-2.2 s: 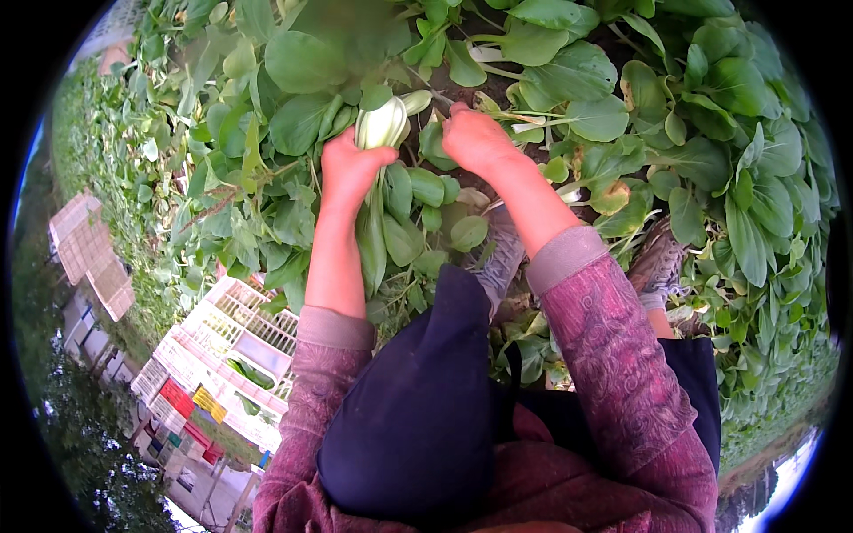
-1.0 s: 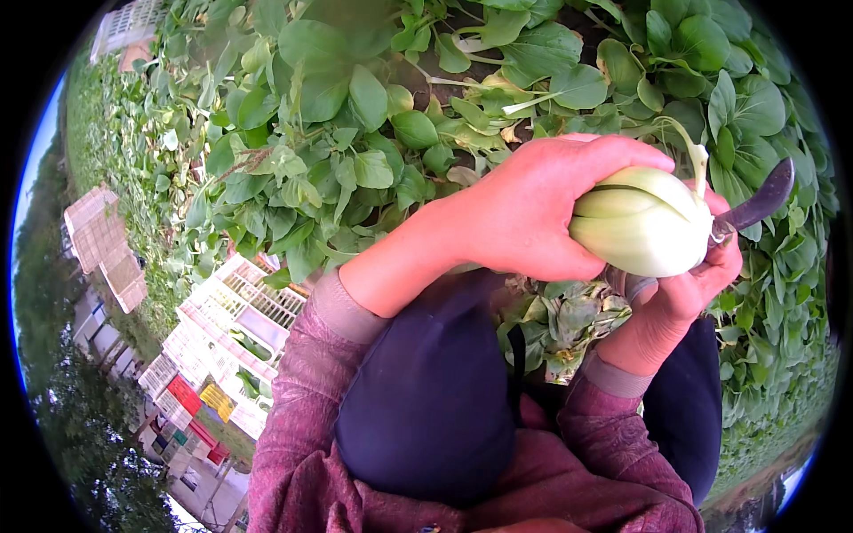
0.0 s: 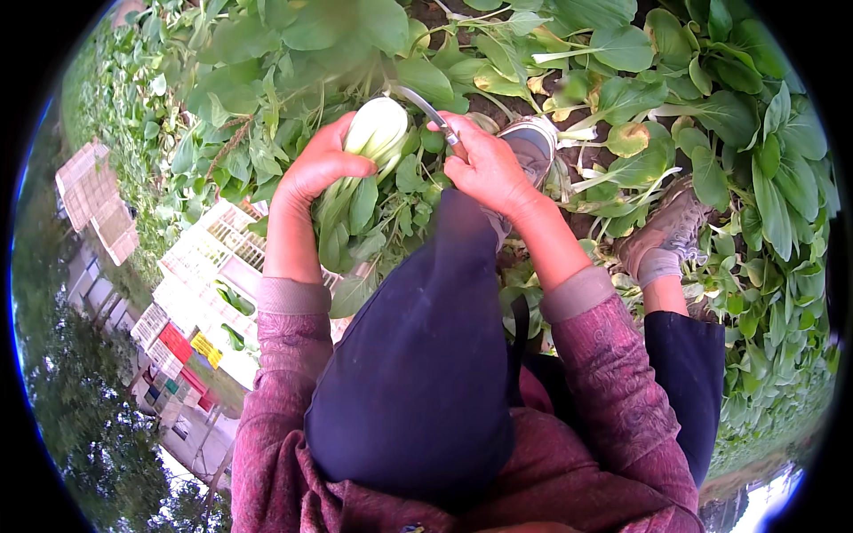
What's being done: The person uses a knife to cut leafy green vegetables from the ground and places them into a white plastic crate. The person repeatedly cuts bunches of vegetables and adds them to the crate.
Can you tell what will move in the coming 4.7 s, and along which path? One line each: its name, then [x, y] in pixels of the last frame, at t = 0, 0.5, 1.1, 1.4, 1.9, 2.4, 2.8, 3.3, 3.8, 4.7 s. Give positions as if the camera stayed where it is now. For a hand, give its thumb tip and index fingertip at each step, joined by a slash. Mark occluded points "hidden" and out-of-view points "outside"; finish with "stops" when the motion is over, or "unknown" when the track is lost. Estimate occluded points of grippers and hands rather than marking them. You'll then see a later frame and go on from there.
curved knife with wooden handle: [437, 120] [454, 134] [426, 134] [427, 127] [428, 131] [451, 119] [493, 71] [591, 56] [583, 57] [558, 56]
bunch of bok choy: [363, 163] [376, 171] [368, 181] [372, 175] [369, 177] [350, 196] [371, 167] [403, 116] [459, 119] [429, 112]
left hand: [372, 166]/[384, 118] [382, 184]/[380, 139] [371, 186]/[365, 156] [372, 185]/[365, 154] [368, 190]/[365, 154] [353, 198]/[358, 157] [372, 191]/[381, 125] [404, 147]/[385, 42] [472, 144]/[472, 67] [409, 111]/[430, 61]
right hand: [456, 160]/[437, 121] [448, 151]/[449, 132] [428, 149]/[434, 145] [432, 144]/[442, 141] [433, 154]/[436, 150] [437, 155]/[445, 141] [452, 108]/[462, 84] [527, 95]/[546, 64] [541, 59]/[534, 62] [512, 45]/[512, 40]

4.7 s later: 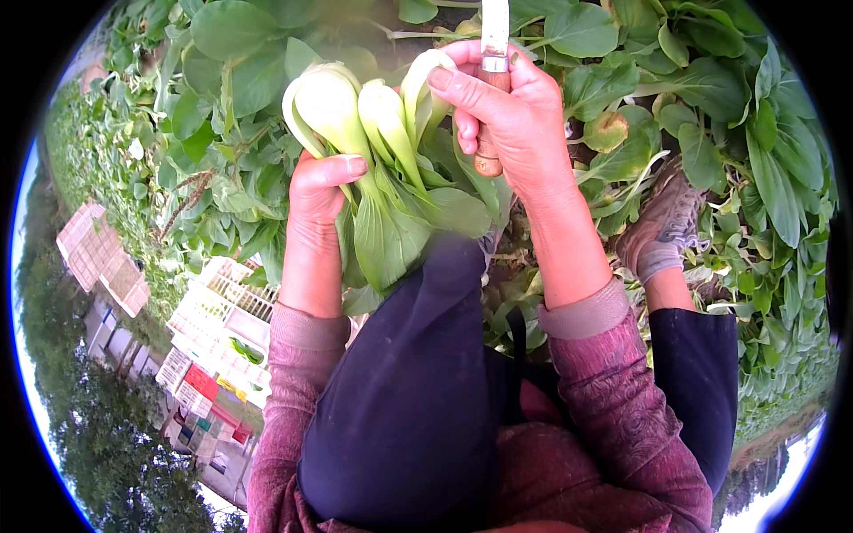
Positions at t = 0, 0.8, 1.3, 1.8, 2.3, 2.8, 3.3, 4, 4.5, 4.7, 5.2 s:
curved knife with wooden handle: [494, 67] [400, 191] [406, 184] [397, 185] [395, 185] [389, 186] [395, 179] [125, 465] outside [242, 521] [246, 498]
bunch of bok choy: [373, 160] [350, 266] [348, 270] [350, 272] [349, 275] [346, 275] [332, 284] [216, 414] [292, 493] [317, 475] [312, 445]
left hand: [355, 161]/[372, 96] [354, 272]/[364, 222] [344, 264]/[354, 234] [346, 266]/[355, 235] [347, 268]/[353, 237] [346, 267]/[354, 239] [326, 291]/[330, 250] [206, 441]/[147, 362] [257, 492]/[211, 450] [309, 486]/[249, 431] [289, 420]/[250, 382]
right hand: [437, 70]/[441, 60] [402, 204]/[406, 193] [413, 198]/[415, 189] [415, 198]/[418, 190] [406, 199]/[409, 192] [404, 199]/[412, 202] [388, 201]/[390, 189] [196, 470]/[202, 344] outside [242, 499]/[282, 503] [284, 489]/[286, 483]

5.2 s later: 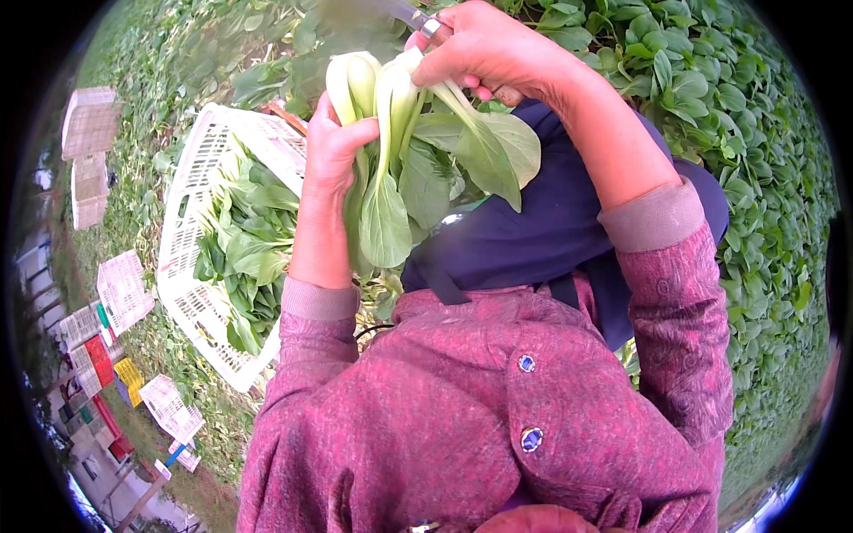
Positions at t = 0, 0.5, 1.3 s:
curved knife with wooden handle: [420, 21] [555, 63] [529, 55]
bunch of bok choy: [393, 147] [357, 163] [414, 168]
left hand: [381, 121]/[369, 82] [317, 143]/[356, 99] [360, 132]/[421, 110]
right hand: [417, 75]/[425, 74] [468, 4]/outside outside/[476, 4]

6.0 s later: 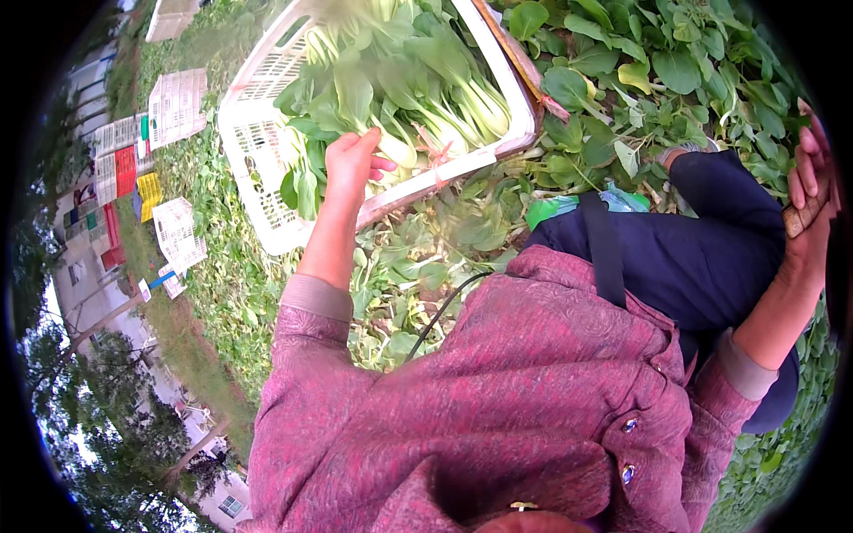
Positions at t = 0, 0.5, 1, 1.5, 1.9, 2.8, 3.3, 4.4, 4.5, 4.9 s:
curved knife with wooden handle: [804, 207] [589, 91] [672, 101] [693, 114] hidden [734, 83] hidden [726, 74] [725, 72] [718, 68]
bunch of bok choy: [373, 117] [540, 100] [545, 109] [401, 99] [455, 76] [542, 29] hidden hidden hidden hidden
left hand: [376, 130]/[377, 141] [545, 110]/[554, 119] [544, 105]/[548, 105] [391, 94]/[409, 95] [483, 109]/[467, 103] [605, 18]/[604, 13] [744, 87]/[738, 86] [726, 45]/[693, 14] [724, 36]/[699, 21] [702, 18]/[697, 19]

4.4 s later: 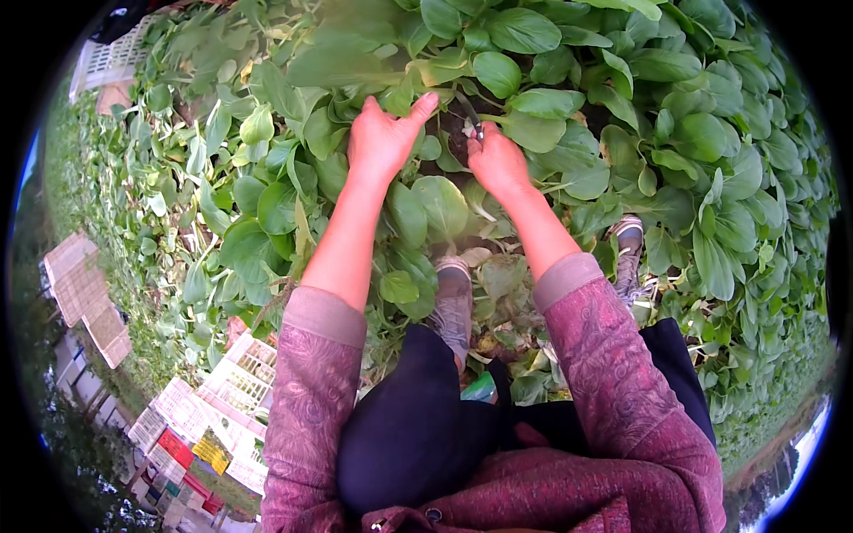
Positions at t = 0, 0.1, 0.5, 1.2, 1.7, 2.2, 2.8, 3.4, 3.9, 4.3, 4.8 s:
curved knife with wooden handle: [472, 117] [470, 111] [462, 112] [482, 114] [581, 114] [528, 112] [440, 105] [452, 95] [444, 92] [453, 116] [553, 125]
bunch of bok choy: [400, 96] [398, 97] [394, 109] [410, 129] [500, 178] [441, 168] [372, 122] [369, 130] [370, 135] [336, 156] [408, 237]
left hand: [429, 104]/[373, 102] [417, 88]/[385, 98] [378, 103]/[380, 105] [370, 137]/[377, 121] [405, 177]/[389, 125] [474, 150]/[474, 122] [384, 116]/[361, 97] [384, 124]/[382, 124] [388, 131]/[384, 129] [360, 145]/[353, 137] [439, 240]/[445, 204]
right hand: [471, 141]/[480, 136] [471, 136]/[479, 128] [471, 138]/[474, 126] [472, 134]/[474, 136] [539, 137]/[541, 130] [518, 130]/[507, 128] [442, 125]/[450, 123] [458, 111]/[463, 106] [441, 100]/[448, 105] [449, 137]/[453, 139] [517, 152]/[521, 125]

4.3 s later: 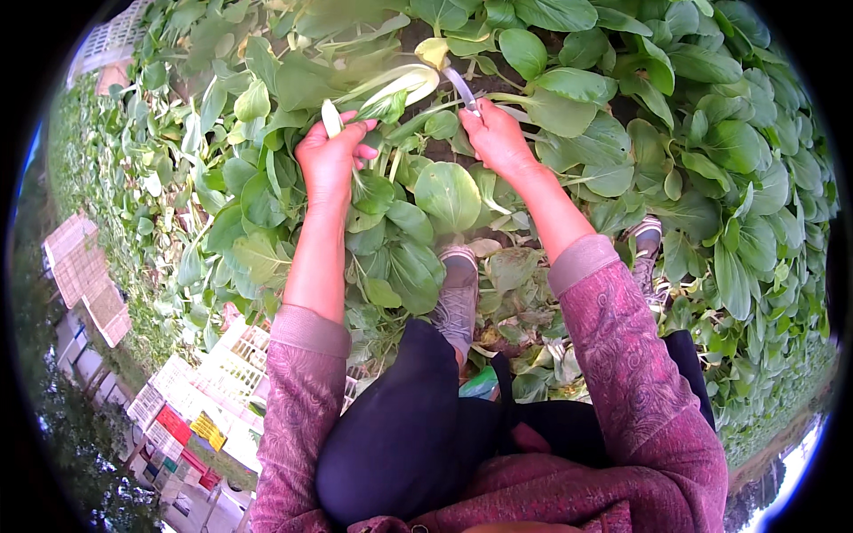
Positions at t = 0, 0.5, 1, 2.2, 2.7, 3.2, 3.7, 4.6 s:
curved knife with wooden handle: [465, 96] [579, 113] [519, 115] [394, 106] [454, 85] [537, 136] [424, 134] [413, 114]
bunch of bok choy: [335, 136] [410, 230] [443, 188] [326, 163] [358, 211] [435, 208] [345, 186] [340, 224]
left hand: [361, 124]/[354, 115] [445, 235]/[453, 194] [476, 211]/[473, 140] [341, 152]/[328, 131] [378, 214]/[363, 171] [460, 215]/[438, 157] [356, 182]/[336, 150] [347, 214]/[343, 191]
right hand: [460, 118]/[465, 120] [538, 140]/[543, 110] [495, 148]/[478, 124] [408, 110]/[412, 100] [440, 96]/[426, 92] [485, 168]/[491, 151] [413, 149]/[423, 142] [399, 138]/[403, 136]

